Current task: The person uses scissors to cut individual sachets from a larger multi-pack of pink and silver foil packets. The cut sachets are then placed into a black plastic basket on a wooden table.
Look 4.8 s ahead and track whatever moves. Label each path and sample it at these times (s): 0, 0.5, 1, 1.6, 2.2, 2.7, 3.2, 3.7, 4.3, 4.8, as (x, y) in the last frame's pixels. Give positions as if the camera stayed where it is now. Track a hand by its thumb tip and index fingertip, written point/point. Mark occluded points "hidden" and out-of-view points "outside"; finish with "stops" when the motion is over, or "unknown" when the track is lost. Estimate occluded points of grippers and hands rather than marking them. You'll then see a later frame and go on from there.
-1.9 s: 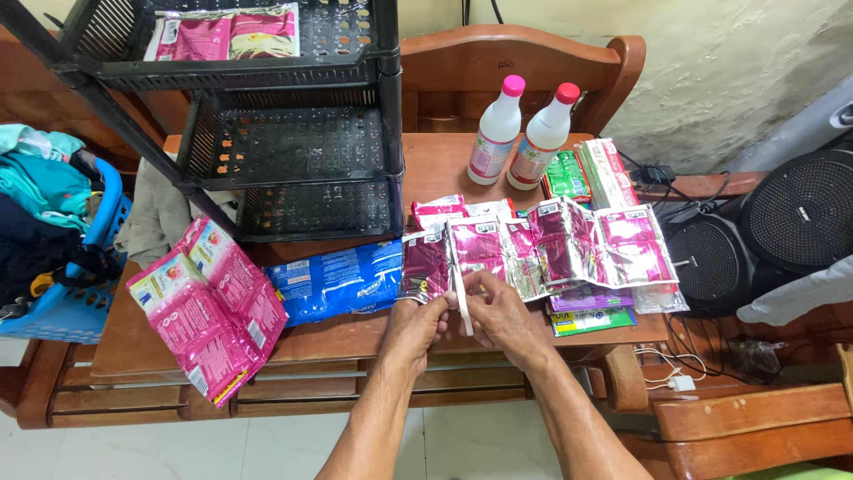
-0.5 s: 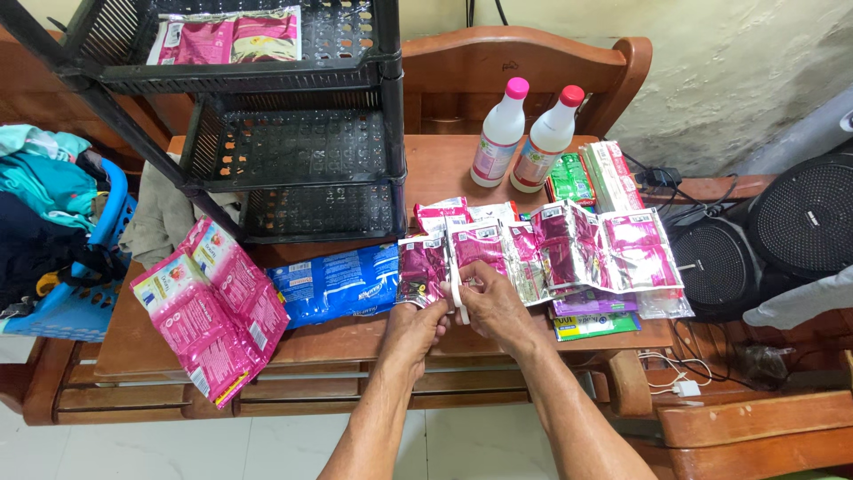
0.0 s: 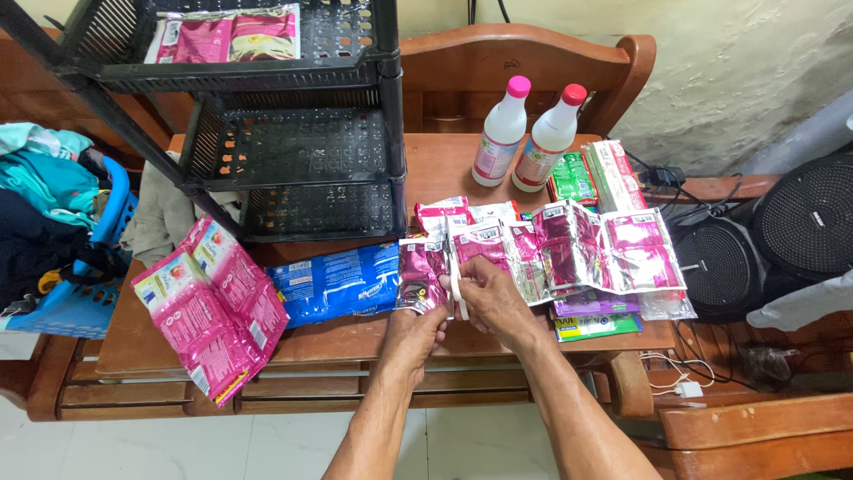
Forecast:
white-handled scissors: (454, 276) (452, 274) (451, 279) (451, 275) (519, 267) (521, 272) hidden hidden hidden hidden
pink and silver foil sachet: (422, 275) (418, 278) (417, 284) (415, 284) (405, 280) (429, 287) (423, 283) (347, 180) (260, 42) (293, 76)
left hand: (447, 310)/(449, 312) (445, 310)/(448, 314) (443, 317)/(441, 319) (440, 318)/(441, 321) (399, 300)/(414, 315) (420, 317)/(424, 307) (436, 321)/(412, 270) (286, 191)/(294, 176) (193, 31)/(178, 2) (242, 82)/(235, 88)
right hand: (444, 278)/(450, 283) (449, 276)/(450, 282) (443, 277)/(449, 286) (443, 283)/(449, 284) (512, 291)/(537, 276) (517, 299)/(540, 285) (449, 291)/(453, 276) (384, 164)/(400, 154) (321, 43)/outside (354, 72)/(347, 55)

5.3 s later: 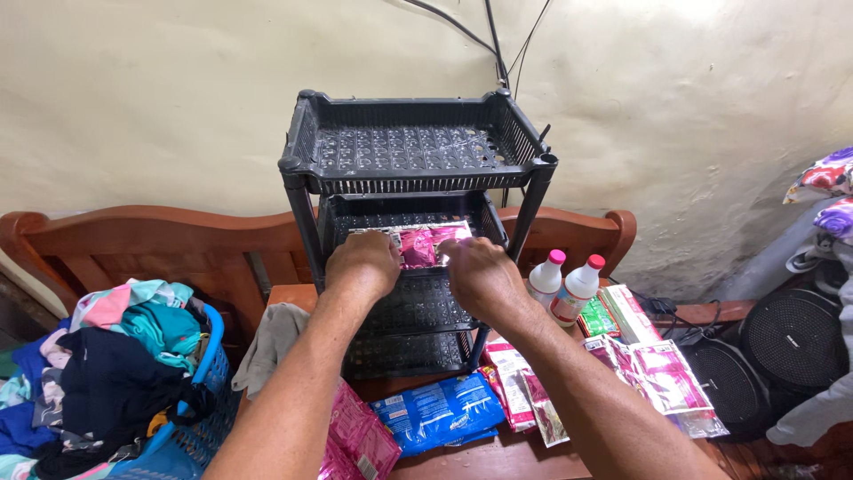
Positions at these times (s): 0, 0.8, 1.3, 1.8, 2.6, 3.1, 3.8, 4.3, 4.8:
white-handled scissors: hidden hidden (579, 396) (579, 396) (578, 411) (571, 408) (552, 429) (526, 454) (511, 452)
pink and silver foil sachet: (542, 407) (542, 407) (542, 407) (546, 399) (528, 392) (519, 393) (483, 400) (457, 414) (453, 406)
long strip of pink and silver foil sachets: (634, 373) (634, 373) (634, 373) (634, 373) (632, 379) (630, 377) (620, 385) (603, 388) (578, 383)
left hand: (389, 257)/(390, 264) (414, 253)/(405, 244) (537, 302)/(528, 300) (534, 409)/(506, 403) (519, 402)/(512, 403) (506, 405)/(506, 399) (472, 407)/(466, 401) (455, 421)/(455, 413) (464, 435)/(461, 427)
right hand: (455, 255)/(448, 250) (483, 296)/(483, 284) (593, 323)/(597, 323) (581, 410)/(592, 398) (569, 420)/(573, 411) (570, 414)/(569, 400) (544, 429)/(534, 413) (522, 465)/(506, 447) (513, 461)/(495, 454)

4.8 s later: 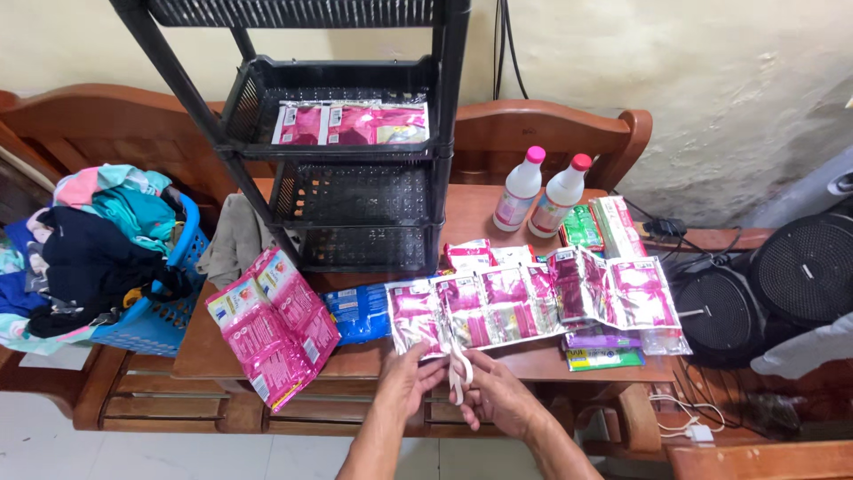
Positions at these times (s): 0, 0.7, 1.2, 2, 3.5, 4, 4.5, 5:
white-handled scissors: (456, 360) (443, 361) (442, 363) (443, 351) (448, 366) (444, 347) (448, 346) (467, 331)
pink and silver foil sachet: (416, 317) (409, 309) (405, 310) (409, 304) (394, 325) (408, 318) stops
left hand: (426, 344)/(427, 338) (420, 331)/(423, 329) (433, 335)/(432, 336) (429, 326)/(428, 328) (415, 351)/(413, 344) (395, 346)/(402, 346) (418, 324)/(400, 288) (416, 320)/(392, 294)
right hand: (462, 369)/(449, 362) (451, 376)/(439, 370) (442, 370)/(433, 372) (440, 351)/(437, 355) (444, 367)/(435, 367) (438, 347)/(438, 339) (440, 344)/(443, 342) (459, 329)/(471, 310)

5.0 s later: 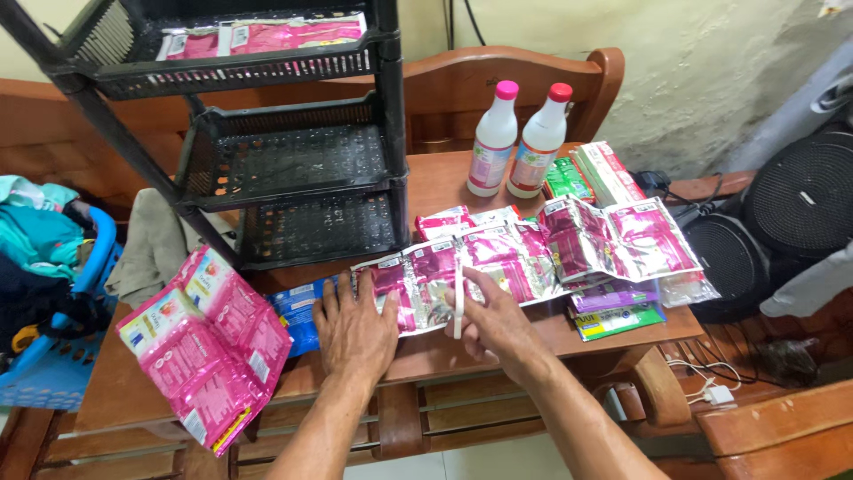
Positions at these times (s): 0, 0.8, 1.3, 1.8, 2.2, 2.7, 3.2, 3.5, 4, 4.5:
white-handled scissors: (458, 293) (471, 344) (461, 415) (444, 386) (444, 373) (441, 365) (437, 363) (437, 364) (436, 351) (436, 349)
left hand: (394, 294)/(362, 268) (410, 368)/(403, 372) (402, 336)/(406, 340) (410, 327)/(410, 329) (412, 325)/(414, 327) (412, 324)/(415, 329) (410, 324)/(414, 328) (411, 324)/(415, 327) (418, 320)/(418, 324) (418, 321)/(419, 328)
right hand: (448, 294)/(459, 275) (464, 347)/(456, 347) (464, 434)/(454, 438) (447, 394)/(431, 396) (444, 382)/(427, 377) (438, 371)/(423, 374) (435, 377)/(422, 374) (432, 380)/(424, 378) (431, 358)/(440, 362) (428, 353)/(439, 359)

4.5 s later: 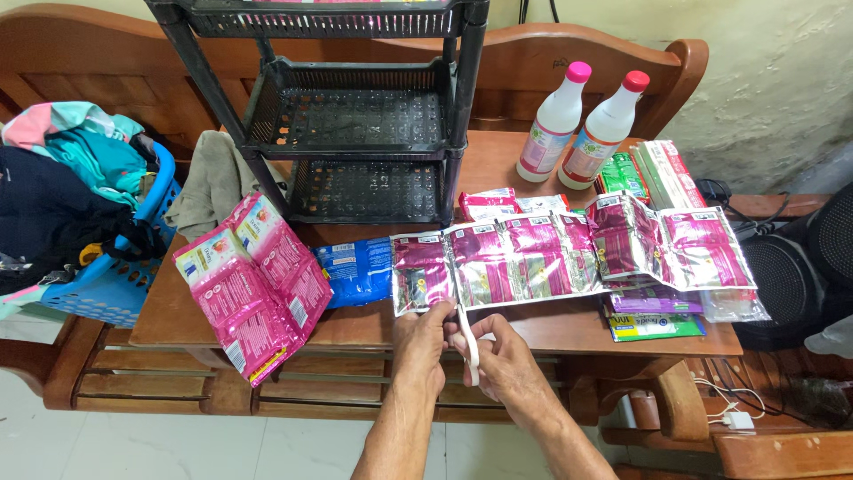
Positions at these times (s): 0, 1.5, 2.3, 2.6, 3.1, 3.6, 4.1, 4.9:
white-handled scissors: (467, 331) (463, 304) (460, 297) (459, 286) (456, 283) (456, 279) stops
long strip of pink and silver foil sachets: (578, 251) (578, 251) (578, 251) (578, 252) (579, 250) (577, 250) (579, 252) (605, 251)
right hand: (458, 334)/(467, 341) (456, 307)/(464, 317) (452, 298)/(460, 311) (451, 284)/(455, 294) (447, 281)/(459, 294) stops

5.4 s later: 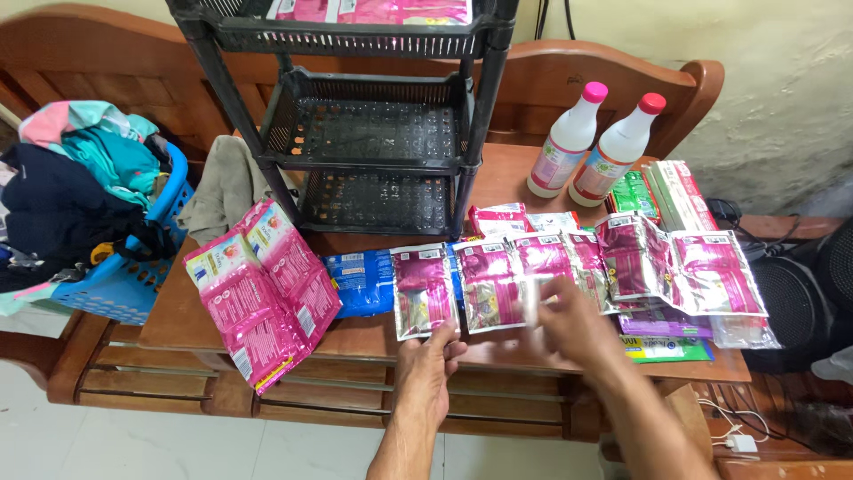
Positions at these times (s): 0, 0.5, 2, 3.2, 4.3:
white-handled scissors: (530, 296) (554, 264) hidden hidden (599, 269)
pink and silver foil sachet: (424, 291) (432, 294) (436, 228) (334, 14) outside
left hand: (451, 321)/(450, 326) (437, 320)/(445, 326) (391, 247)/(377, 221) (318, 66)/(311, 51) (504, 194)/(491, 180)
right hand: (518, 299)/(533, 304) (574, 283)/(584, 262) (500, 212)/(500, 211) (402, 49)/(401, 47) (607, 189)/(607, 179)

